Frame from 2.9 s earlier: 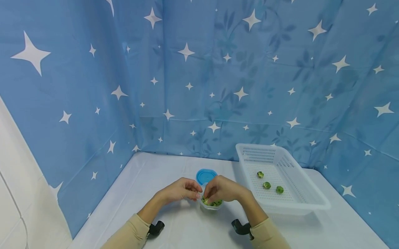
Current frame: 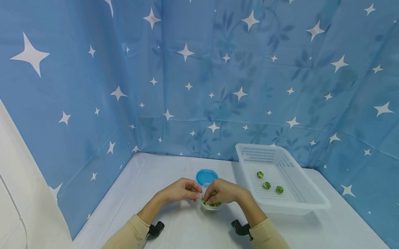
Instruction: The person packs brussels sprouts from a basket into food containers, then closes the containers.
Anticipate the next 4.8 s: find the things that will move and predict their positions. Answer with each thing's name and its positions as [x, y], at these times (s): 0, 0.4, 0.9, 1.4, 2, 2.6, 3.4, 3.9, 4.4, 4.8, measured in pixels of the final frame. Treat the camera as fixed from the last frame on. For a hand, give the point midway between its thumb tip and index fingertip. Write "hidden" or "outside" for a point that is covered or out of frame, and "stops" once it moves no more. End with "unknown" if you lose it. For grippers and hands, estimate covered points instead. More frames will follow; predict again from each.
right hand: [209, 204] [209, 204] [209, 198] [214, 183] [232, 166] [251, 161] [261, 158] [263, 165] [264, 173] [265, 178]

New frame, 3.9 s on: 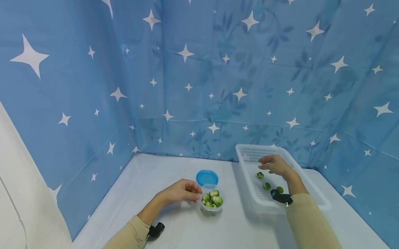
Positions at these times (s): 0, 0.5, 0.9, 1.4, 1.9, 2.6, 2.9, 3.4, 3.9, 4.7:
green brussels sprout: [266, 186] [266, 186] [266, 186] [266, 186] [266, 186] [265, 185] [263, 184] [261, 176] [249, 161] [226, 160]
right hand: [263, 165] [264, 173] [265, 179] [267, 183] [269, 185] [269, 186] [267, 185] [264, 177] [252, 161] [229, 160]

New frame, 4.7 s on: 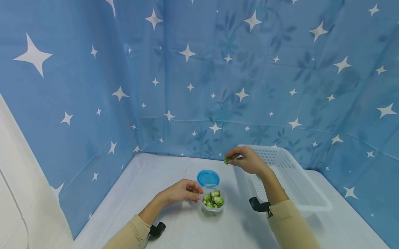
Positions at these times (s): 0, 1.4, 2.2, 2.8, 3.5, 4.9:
green brussels sprout: [228, 160] [215, 169] [209, 182] [207, 189] [205, 195] [205, 198]
right hand: [230, 161] [216, 170] [210, 183] [209, 191] [207, 196] [207, 200]

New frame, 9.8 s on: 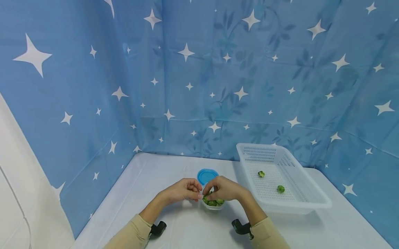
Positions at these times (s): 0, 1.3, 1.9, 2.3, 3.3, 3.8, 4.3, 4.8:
right hand: [208, 199] [216, 169] [238, 153] [254, 150] [274, 166] [277, 177] [280, 184] [282, 187]

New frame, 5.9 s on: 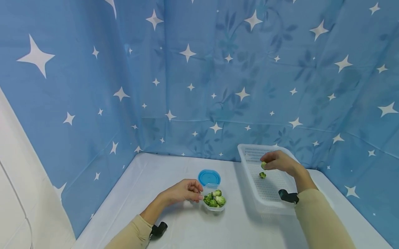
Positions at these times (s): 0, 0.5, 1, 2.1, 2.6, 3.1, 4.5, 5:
green brussels sprout: [264, 165] [252, 158] [239, 155] [219, 171] [218, 173] [214, 176] [209, 188] [208, 191]
right hand: [265, 164] [252, 158] [239, 157] [221, 173] [219, 172] [217, 177] [210, 189] [209, 191]

